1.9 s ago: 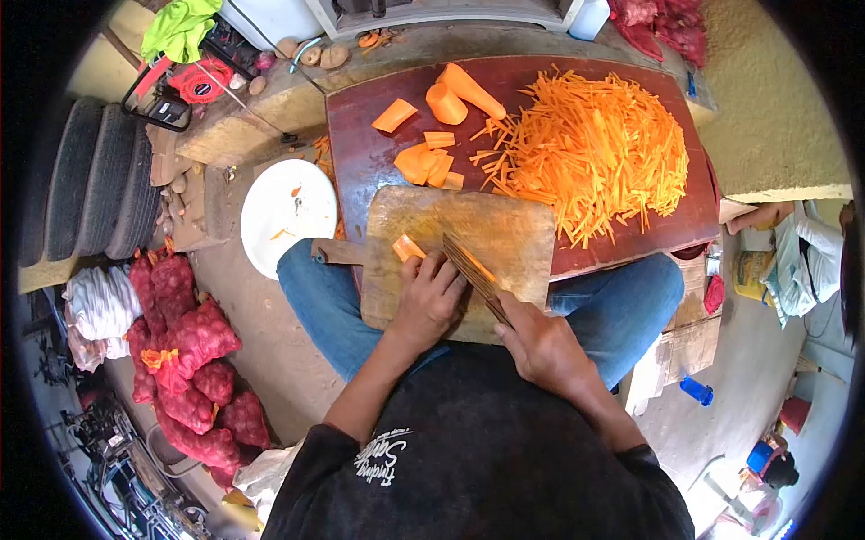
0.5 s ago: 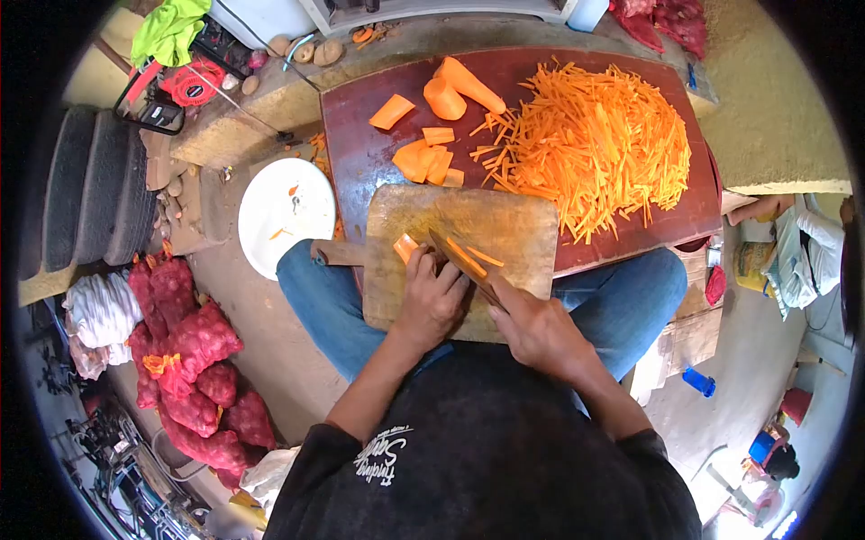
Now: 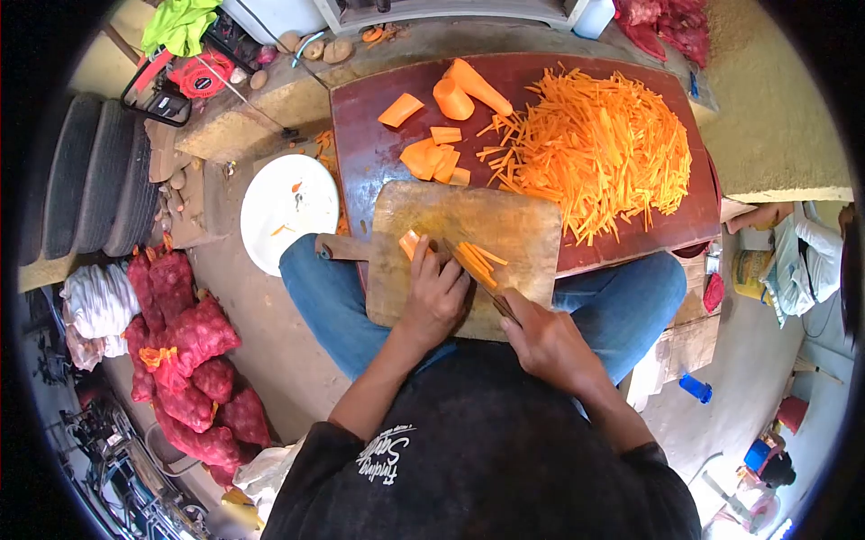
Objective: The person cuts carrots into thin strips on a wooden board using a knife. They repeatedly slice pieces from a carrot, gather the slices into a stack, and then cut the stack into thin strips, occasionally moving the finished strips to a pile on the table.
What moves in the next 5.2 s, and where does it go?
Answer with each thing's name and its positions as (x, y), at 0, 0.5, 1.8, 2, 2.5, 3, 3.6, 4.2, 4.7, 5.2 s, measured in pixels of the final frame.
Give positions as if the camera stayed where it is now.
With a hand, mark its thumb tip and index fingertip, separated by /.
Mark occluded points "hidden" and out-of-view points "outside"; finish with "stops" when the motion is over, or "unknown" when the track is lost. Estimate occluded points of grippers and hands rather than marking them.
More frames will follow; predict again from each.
multi-blade knife: (484, 281) (475, 274) (472, 274) (475, 279) (491, 277) (500, 278) (499, 304) (480, 302) (500, 301) (490, 311)
carrot piece: (411, 244) (411, 244) (411, 244) (411, 244) (411, 244) (411, 244) (417, 246) (423, 248) (443, 222) (423, 230)
left hand: (467, 285)/(471, 269) (462, 282)/(466, 266) (460, 283)/(464, 269) (461, 283)/(464, 271) (452, 269)/(449, 264) (471, 274)/(467, 269) (488, 281)/(483, 222) (425, 241)/(416, 218) (428, 263)/(432, 223) (424, 243)/(421, 219)
right hand: (504, 326)/(503, 293) (498, 312)/(494, 278) (495, 310)/(493, 278) (496, 316)/(492, 285) (508, 312)/(507, 282) (516, 314)/(512, 291) (505, 337)/(502, 308) (502, 335)/(499, 308) (524, 327)/(515, 301) (514, 334)/(508, 309)

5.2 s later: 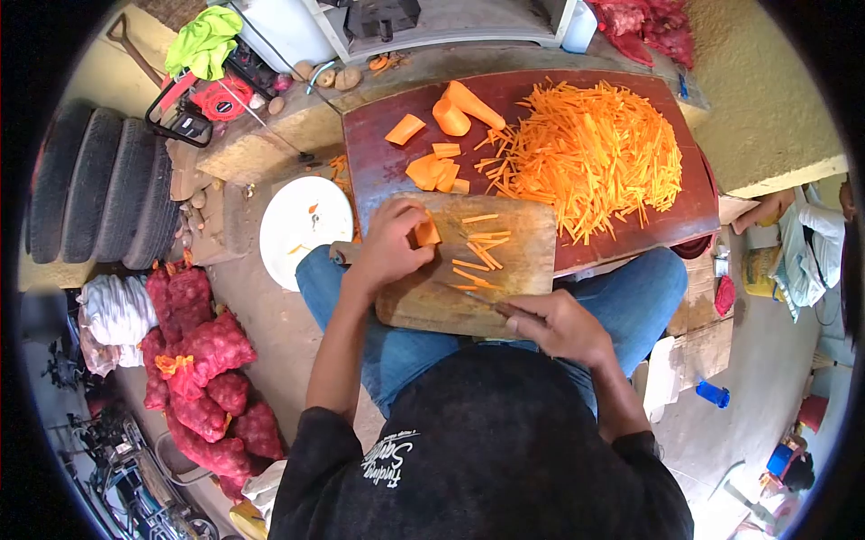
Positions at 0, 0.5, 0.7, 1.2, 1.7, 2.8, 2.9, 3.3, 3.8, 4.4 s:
multi-blade knife: (489, 304) (555, 200) (504, 274) (481, 266) (490, 281) (478, 274) stops
carrot piece: (426, 232) (475, 268) (479, 264) (478, 260) hidden hidden hidden hidden hidden hidden
left hand: (428, 245)/(424, 224) (485, 288)/(476, 270) (486, 285)/(480, 268) (485, 284)/(482, 270) (480, 284)/(481, 266) (468, 288)/(471, 271) stops
right hand: (512, 324)/(507, 302) (573, 230)/(572, 210) (527, 306)/(521, 279) (506, 301)/(498, 270) (507, 312)/(502, 273) (497, 306)/(491, 274) stops

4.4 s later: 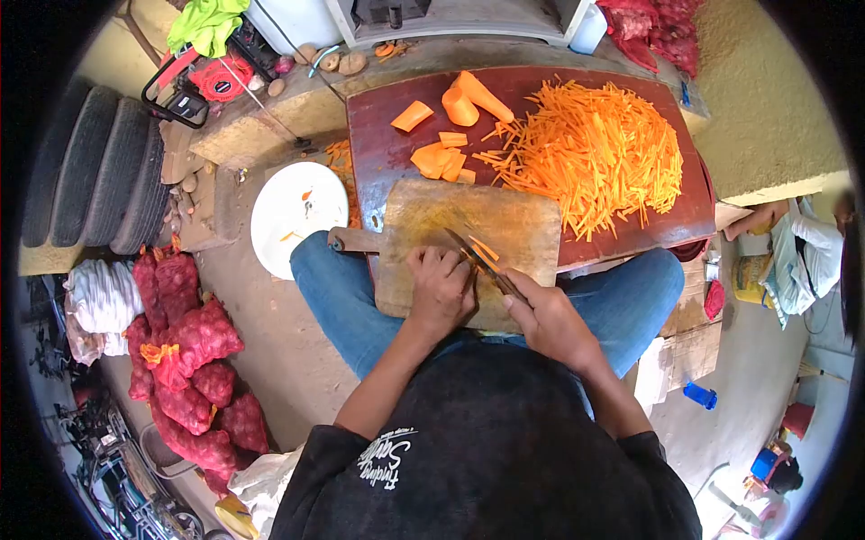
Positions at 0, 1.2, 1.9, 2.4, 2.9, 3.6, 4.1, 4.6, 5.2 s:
multi-blade knife: (487, 269) (499, 287) (497, 295) (520, 248) (569, 194) (514, 274) (511, 273) (538, 261) (508, 267)
carrot piece: (431, 158) (431, 158) (431, 158) (431, 158) (431, 158) (440, 155) (421, 150) (493, 246) (490, 253)
left hand: (470, 275)/(471, 265) (482, 266)/(483, 222) (484, 273)/(479, 226) (437, 245)/(426, 218) (512, 222)/(503, 191) (452, 171)/(434, 139) (427, 157)/(422, 143) (471, 249)/(471, 218) (486, 276)/(492, 259)
right hand: (506, 299)/(503, 270) (510, 327)/(503, 298) (489, 331)/(475, 304) (537, 277)/(536, 251) (581, 241)/(582, 208) (527, 319)/(531, 283) (523, 321)/(528, 287) (550, 298)/(552, 269) (528, 304)/(527, 277)

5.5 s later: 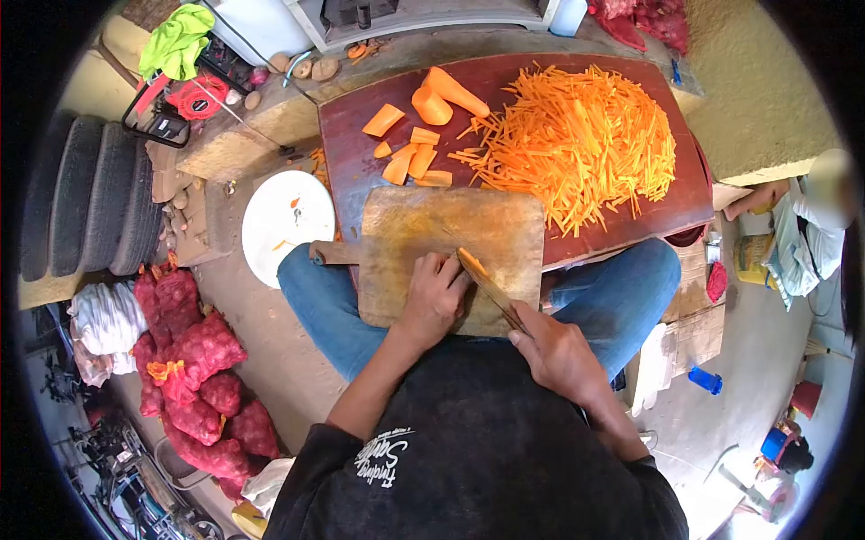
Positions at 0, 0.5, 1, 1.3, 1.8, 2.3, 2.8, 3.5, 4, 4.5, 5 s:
multi-blade knife: (496, 293) (486, 286) (464, 269) (465, 276) (479, 296) (464, 284) (478, 302) (517, 229) (508, 250) (485, 262) (484, 283)
carrot piece: (400, 163) (400, 163) (400, 163) (400, 163) (400, 163) (400, 163) (400, 163) (401, 160) (435, 204) (460, 263) (457, 255)
left hand: (468, 287)/(474, 270) (464, 286)/(469, 270) (459, 289)/(460, 274) (456, 289)/(458, 275) (452, 293)/(455, 278) (452, 291)/(454, 279) (427, 268)/(425, 267) (400, 172)/(388, 142) (437, 222)/(432, 195) (460, 288)/(452, 265) (468, 285)/(466, 270)
right hand: (514, 335)/(516, 305) (503, 324)/(503, 299) (485, 309)/(486, 289) (483, 313)/(483, 292) (493, 329)/(493, 308) (480, 321)/(481, 296) (507, 327)/(502, 312) (527, 261)/(528, 237) (522, 287)/(524, 261) (504, 296)/(502, 271) (512, 333)/(511, 295)

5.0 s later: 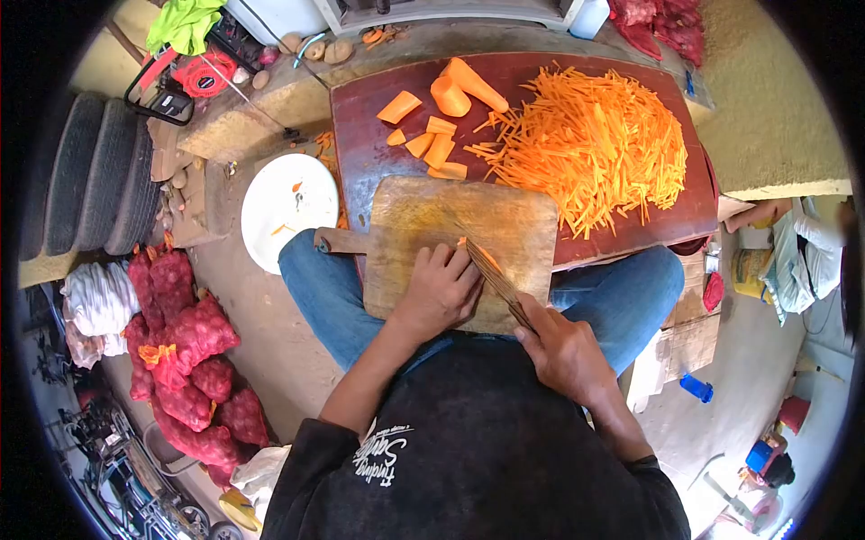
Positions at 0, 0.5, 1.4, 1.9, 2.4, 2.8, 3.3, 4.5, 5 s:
multi-blade knife: (497, 281) (487, 269) (479, 268) (478, 272) (468, 259) (481, 274) (472, 263) (475, 261) (482, 301)
left hand: (479, 281)/(478, 266) (475, 280)/(479, 263) (463, 277)/(469, 260) (462, 280)/(468, 262) (461, 279)/(466, 265) (461, 281)/(464, 264) (461, 280)/(462, 268) (463, 281)/(464, 274) (419, 263)/(417, 259)
right hand: (523, 333)/(524, 295) (507, 311)/(505, 283) (500, 306)/(497, 275) (494, 311)/(493, 283) (489, 296)/(485, 270) (493, 313)/(492, 274) (487, 300)/(488, 273) (494, 297)/(494, 271) (508, 323)/(503, 307)

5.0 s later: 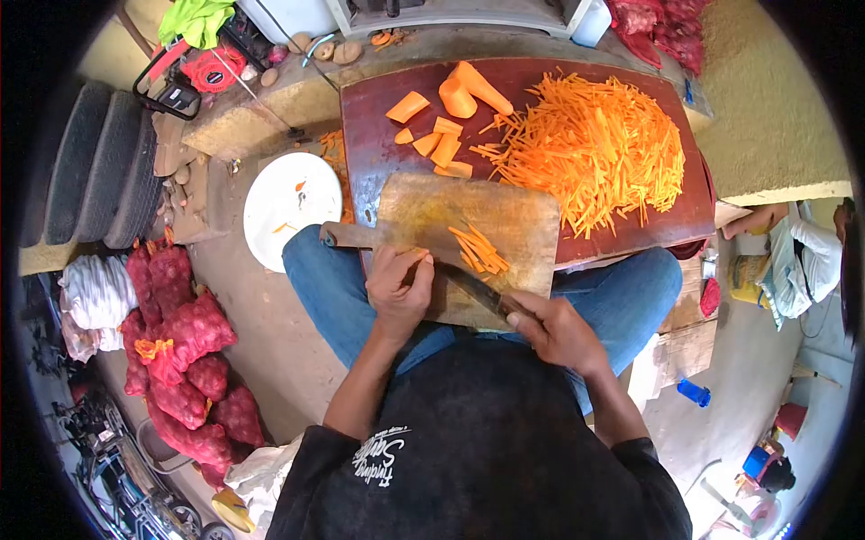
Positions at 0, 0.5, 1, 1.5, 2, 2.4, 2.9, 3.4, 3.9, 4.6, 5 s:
multi-blade knife: (487, 294) (578, 174) (551, 244) (544, 241) (532, 250) (503, 248) (488, 247) (475, 235) (490, 255) (479, 251) (490, 259)
carrot piece: (446, 150) (446, 150) (452, 147) (446, 152) (488, 233) (479, 241) (481, 238) (476, 233) hidden hidden hidden
left hand: (425, 257)/(424, 253) (441, 179)/(437, 163) (459, 160)/(453, 142) (439, 152)/(436, 137) (484, 264)/(488, 249) (476, 264)/(480, 254) (476, 267)/(483, 251) (474, 265)/(480, 251) (469, 266)/(474, 250) (471, 261)/(472, 250) (467, 258)/(466, 249)
right hand: (513, 316)/(507, 301) (586, 209)/(591, 191) (555, 280)/(562, 252) (550, 279)/(555, 253) (544, 285)/(544, 260) (522, 279)/(518, 254) (505, 289)/(502, 259) (494, 278)/(493, 248) (506, 294)/(509, 264) (494, 284)/(496, 259) (514, 295)/(513, 275)

